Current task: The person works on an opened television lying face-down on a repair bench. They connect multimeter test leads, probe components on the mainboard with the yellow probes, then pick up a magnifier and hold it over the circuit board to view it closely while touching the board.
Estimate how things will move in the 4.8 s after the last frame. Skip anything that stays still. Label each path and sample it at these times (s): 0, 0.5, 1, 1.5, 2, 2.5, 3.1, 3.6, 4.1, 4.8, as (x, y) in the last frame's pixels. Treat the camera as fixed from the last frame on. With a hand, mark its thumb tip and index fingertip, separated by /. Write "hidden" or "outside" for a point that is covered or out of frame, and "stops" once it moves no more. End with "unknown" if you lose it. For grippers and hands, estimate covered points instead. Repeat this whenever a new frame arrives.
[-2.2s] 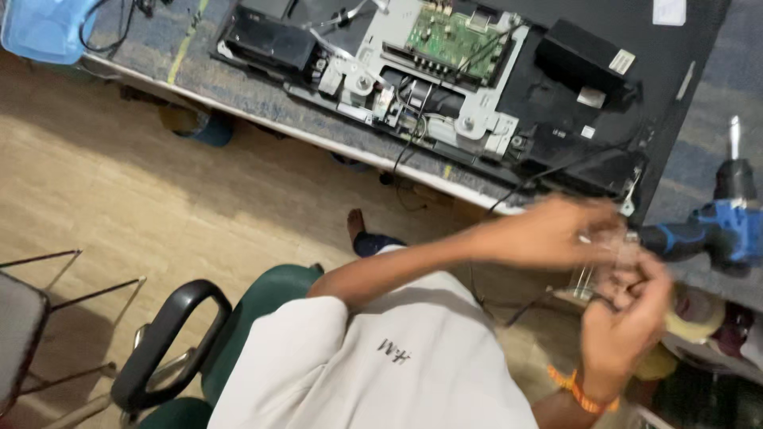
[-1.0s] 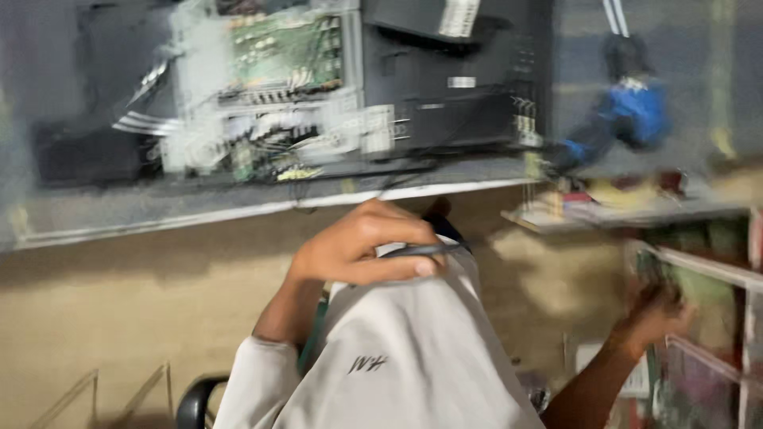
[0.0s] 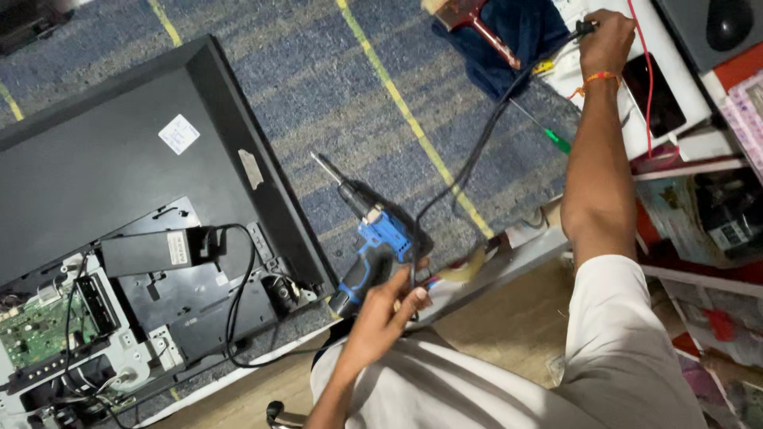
thick black power cord with plug: (453, 187) (438, 184) (234, 353) stops
thin black adapter cable: (68, 357) (68, 357) (68, 357) (134, 375) outside (39, 414) outside outside outside outside
left hand: (419, 292)/(422, 266) (427, 289)/(416, 257) (366, 257)/(364, 244) (218, 329)/(223, 330) (122, 420)/(147, 367) outside outside outside outside (25, 361)/(18, 349)
right hand: (593, 21)/(585, 1) (578, 46)/(573, 19) (518, 111)/(512, 100) (274, 363)/(250, 348) (178, 381)/(186, 394) (131, 156)/(153, 173) (113, 257)/(108, 241) (118, 415)/(107, 404) (134, 371)/(116, 351) (180, 341)/(166, 331)

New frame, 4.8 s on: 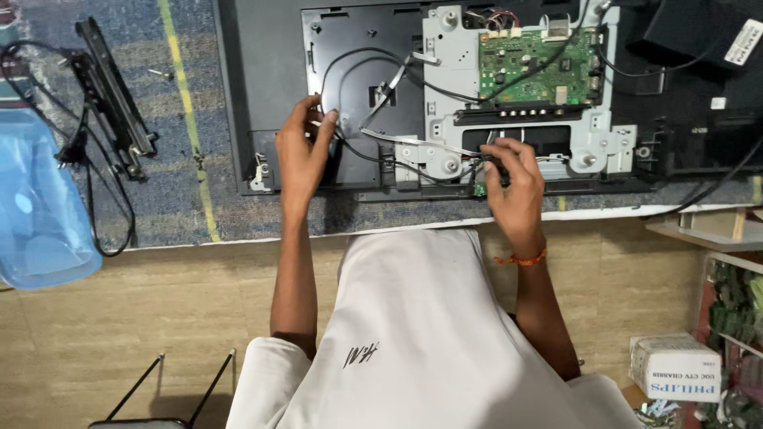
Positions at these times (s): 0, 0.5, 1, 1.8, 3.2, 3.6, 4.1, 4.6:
thin black adapter cable: (358, 54) (355, 67) (343, 87) (327, 110) hidden hidden hidden hidden
wooden tool drawer with grey front: hidden hidden hidden hidden hidden outside outside (47, 232)
left hand: (332, 114)/(319, 99) (329, 128)/(319, 115) (268, 192)/(261, 183) (348, 284)/(356, 282) (175, 270)/(188, 269) outside outside (16, 267)/(10, 274)
right hand: (489, 164)/(486, 147) (504, 138)/(496, 124) (499, 135)/(494, 122) (483, 125)/(488, 119) (364, 92)/(350, 85) (124, 271)/(113, 271) (71, 272)/(66, 266) (47, 301)/(42, 293)

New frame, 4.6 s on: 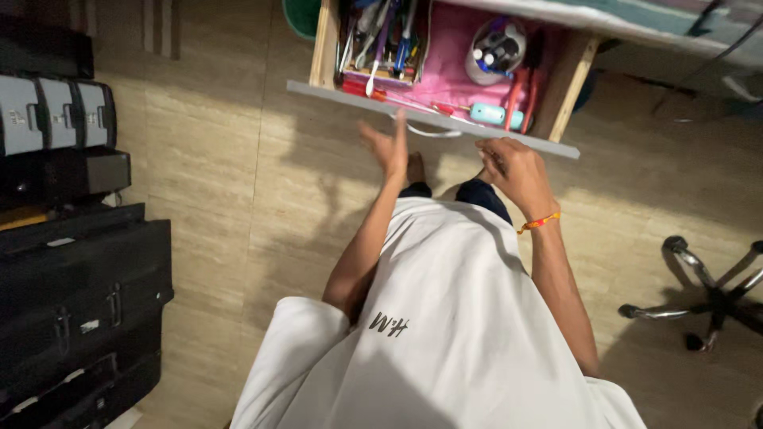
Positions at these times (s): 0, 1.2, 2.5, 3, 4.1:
wooden tool drawer with grey front: (444, 74) (428, 155) (407, 11) (407, 11) hidden
red multimeter: hidden (393, 34) outside outside outside
yellow probe with red lead: hidden (503, 107) hidden (756, 255) outside
yellow probe with black lead: hidden (530, 114) hidden hidden outside
left hand: (404, 103)/(358, 110) (405, 15)/(374, 0) outside outside outside
right hand: (483, 156)/(480, 145) (427, 255)/(432, 240) outside outside outside

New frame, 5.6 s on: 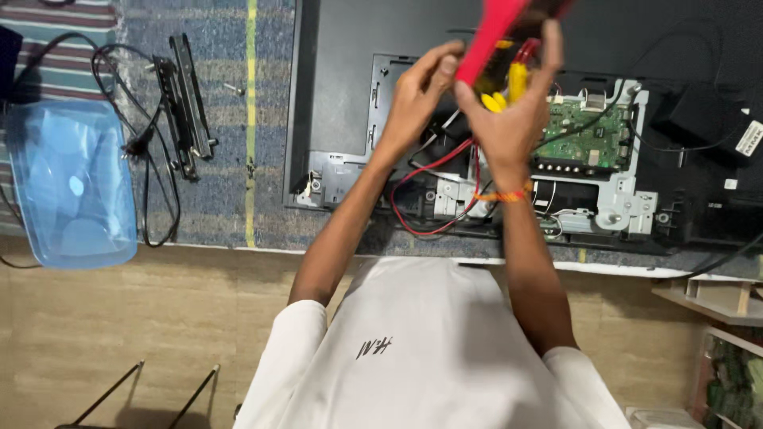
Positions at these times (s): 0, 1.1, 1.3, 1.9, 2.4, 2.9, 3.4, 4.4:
red multimeter: (507, 48) (438, 22) (430, 19) (436, 18) (428, 27) stops
yellow probe with red lead: (517, 81) (599, 221) (591, 215) (565, 211) (540, 256) (505, 153) (158, 107) (352, 84)
yellow probe with black lead: (494, 104) (565, 207) (561, 208) (558, 228) (555, 252) (518, 164) (584, 88) (525, 71)
right hand: (464, 89)/(544, 35) (589, 179)/(620, 164) (581, 178)/(609, 162) (553, 177)/(592, 148) (500, 287)/(566, 223) (513, 181)/(520, 172) (579, 87)/(599, 76) (579, 82)/(605, 58)

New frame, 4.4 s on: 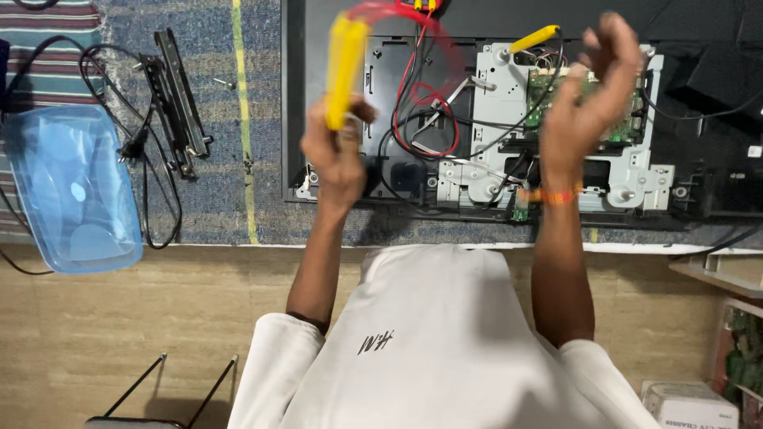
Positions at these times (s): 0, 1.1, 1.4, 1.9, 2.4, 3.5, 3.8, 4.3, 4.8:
yellow probe with red lead: (345, 69) (627, 209) (633, 152) (603, 102) (601, 129) (598, 139) (601, 132) stops
left hand: (349, 112)/(355, 100) (462, 165)/(461, 134) (336, 152)/(331, 141) (317, 163)/(311, 160) (307, 180)/(302, 177) (299, 184)/(297, 182) stops
right hand: (587, 50)/(615, 22) (607, 189)/(610, 173) (602, 130)/(608, 120) (552, 99)/(561, 100) (545, 123)/(558, 129) (541, 133)/(551, 131) (545, 124)/(552, 125) stops

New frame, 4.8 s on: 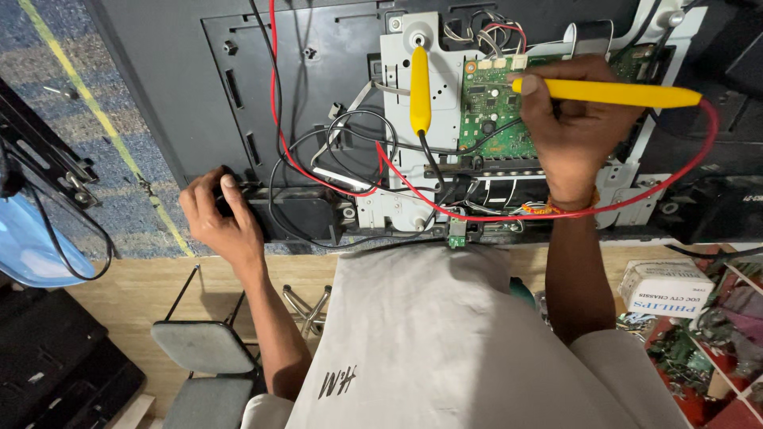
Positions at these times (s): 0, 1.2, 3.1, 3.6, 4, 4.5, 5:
yellow probe with red lead: (607, 92) (608, 69) outside outside outside outside outside
left hand: (224, 175)/(221, 170) (230, 169)/(225, 164) (462, 127)/(473, 112) (456, 136)/(468, 127) (465, 118)/(480, 91) (475, 122)/(473, 79) (477, 116)/(482, 82)
right hand: (529, 78)/(544, 75) (533, 62)/(547, 74) outside unknown

